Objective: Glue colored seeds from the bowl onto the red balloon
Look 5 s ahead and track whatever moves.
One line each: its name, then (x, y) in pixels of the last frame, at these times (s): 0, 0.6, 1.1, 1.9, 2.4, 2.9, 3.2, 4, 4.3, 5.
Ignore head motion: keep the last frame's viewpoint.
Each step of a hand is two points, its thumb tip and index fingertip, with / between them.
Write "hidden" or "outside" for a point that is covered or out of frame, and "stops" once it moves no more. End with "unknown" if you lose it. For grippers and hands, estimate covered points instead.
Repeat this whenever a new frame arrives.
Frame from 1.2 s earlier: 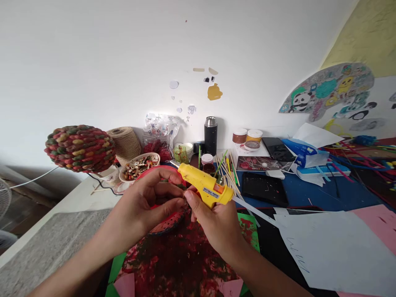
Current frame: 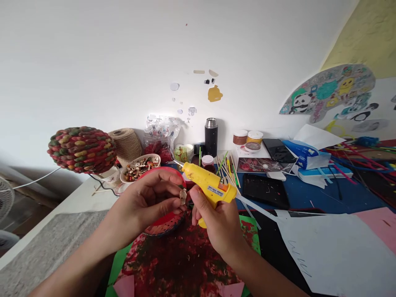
yellow hot glue gun: (209, 184) (212, 183) (211, 184) (215, 179) (212, 181) (207, 186) (203, 190) stops
small painted seed shell: (183, 195) (158, 172) (165, 184) (189, 221) (158, 180) (158, 170) stops
left hand: (183, 199)/(182, 184) (160, 172)/(156, 166) (169, 187)/(164, 181) (193, 226)/(190, 225) (161, 184)/(158, 176) (162, 172)/(157, 162) (161, 172)/(154, 166) (161, 174)/(152, 169) stops
right hand: (189, 186)/(189, 199) (204, 180)/(189, 199) (203, 180)/(190, 203) (212, 174)/(190, 185) (208, 176)/(190, 190) (198, 185)/(184, 203) (193, 192)/(185, 214) (193, 193)/(185, 215) stops

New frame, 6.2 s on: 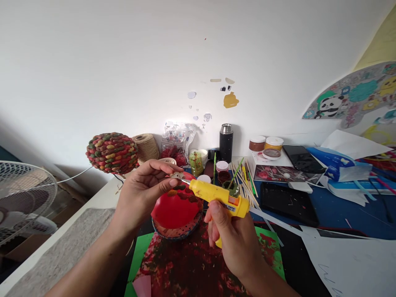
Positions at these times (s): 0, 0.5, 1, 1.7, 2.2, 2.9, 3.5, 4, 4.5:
yellow hot glue gun: (219, 198) (219, 197) (219, 196) (220, 196) (221, 196) (221, 195) (227, 192) (231, 190) (225, 193)
small painted seed shell: (177, 176) (176, 175) (175, 176) (176, 176) (177, 176) (179, 177) (170, 171) (133, 156) (155, 187)
left hand: (180, 177)/(171, 174) (179, 178)/(170, 174) (178, 177)/(170, 172) (178, 177)/(170, 171) (180, 177)/(172, 172) (182, 178)/(175, 173) (173, 172)/(164, 167) (134, 156)/(122, 152) (153, 187)/(159, 185)
right hand: (212, 197)/(203, 224) (213, 197)/(207, 227) (213, 197)/(206, 226) (213, 196)/(204, 223) (214, 195)/(205, 221) (214, 194)/(206, 221) (220, 187)/(210, 213) (222, 184)/(212, 209) (217, 187)/(210, 210)

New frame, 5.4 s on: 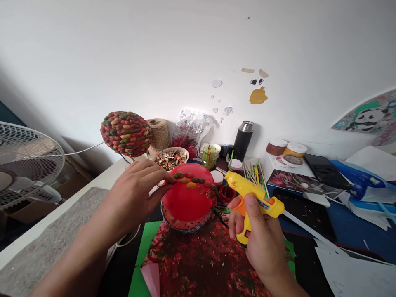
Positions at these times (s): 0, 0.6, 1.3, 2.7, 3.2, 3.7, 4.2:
yellow hot glue gun: (254, 197) (251, 197) (247, 197) (243, 198) (247, 195) (244, 195) (236, 201)
left hand: (171, 181)/(173, 184) (172, 180)/(173, 183) (171, 179)/(172, 182) (172, 175)/(171, 181) (166, 199)/(176, 160) (175, 189)/(182, 160) (175, 181)/(180, 158)
right hand: (249, 190)/(228, 209) (245, 190)/(228, 212) (241, 190)/(226, 212) (234, 195)/(220, 208) (242, 192)/(225, 205) (236, 190)/(225, 205) (229, 201)/(214, 211)

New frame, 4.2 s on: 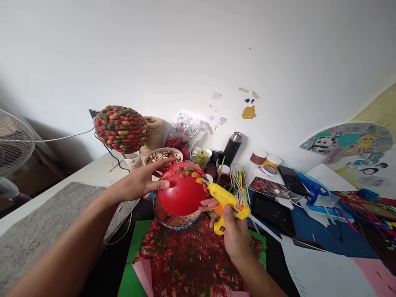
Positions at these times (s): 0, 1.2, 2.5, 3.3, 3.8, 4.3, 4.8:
yellow hot glue gun: (228, 201) (246, 195) (246, 199) (241, 202) (237, 203) stops
red balloon with colored seeds: (182, 189) (186, 193) (181, 201) stops
small painted seed shell: hidden hidden hidden hidden hidden (164, 149) (183, 166)
left hand: (172, 181)/(176, 160) (175, 186)/(181, 165) (159, 146)/(162, 150) (162, 150)/(160, 145) (161, 155)/(159, 149) (168, 148)/(163, 148) (189, 164)/(187, 165)
right hand: (223, 201)/(207, 210) (248, 192)/(226, 199) (245, 195)/(223, 201) (234, 200)/(218, 204) (229, 202)/(214, 205) (230, 201)/(212, 205) (230, 198)/(214, 205)

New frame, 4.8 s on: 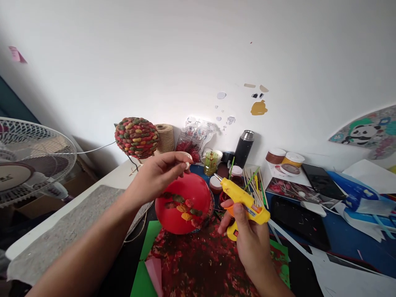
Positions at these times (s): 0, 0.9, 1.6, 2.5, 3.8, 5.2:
yellow hot glue gun: (244, 203) (257, 201) (262, 200) (258, 200) (250, 200) (238, 204)
small painted seed shell: (187, 167) (234, 201) (226, 196) (215, 187) (223, 205) hidden
left hand: (191, 165)/(192, 166) (232, 201)/(237, 202) (231, 200)/(226, 188) (222, 192)/(211, 184) (226, 211)/(230, 201) (218, 225)/(242, 216)
right hand: (235, 199)/(221, 207) (237, 194)/(230, 202) (250, 195)/(232, 204) (260, 197)/(229, 205) (254, 196)/(223, 205) (241, 203)/(215, 209)

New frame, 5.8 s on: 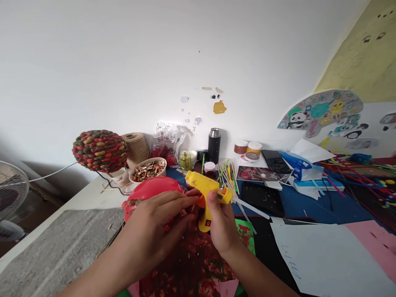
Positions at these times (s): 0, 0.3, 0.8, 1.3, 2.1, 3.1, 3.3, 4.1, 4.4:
yellow hot glue gun: (209, 190) (216, 188) (223, 179) (221, 183) (205, 193) stops
small painted seed shell: hidden hidden (203, 235) (177, 170) (160, 178) (170, 182) stops
left hand: (190, 212)/(207, 200) (199, 212)/(212, 203) (200, 233)/(214, 229) (183, 173)/(179, 166) (166, 179)/(158, 175) (171, 182)/(166, 179) (171, 182)/(166, 179) (173, 181)/(167, 179) (170, 181)/(166, 178)
right hand: (206, 186)/(187, 194) (214, 183)/(192, 189) (225, 174)/(200, 187) (222, 177)/(200, 192) (198, 192)/(187, 211) (197, 192)/(190, 215) stops

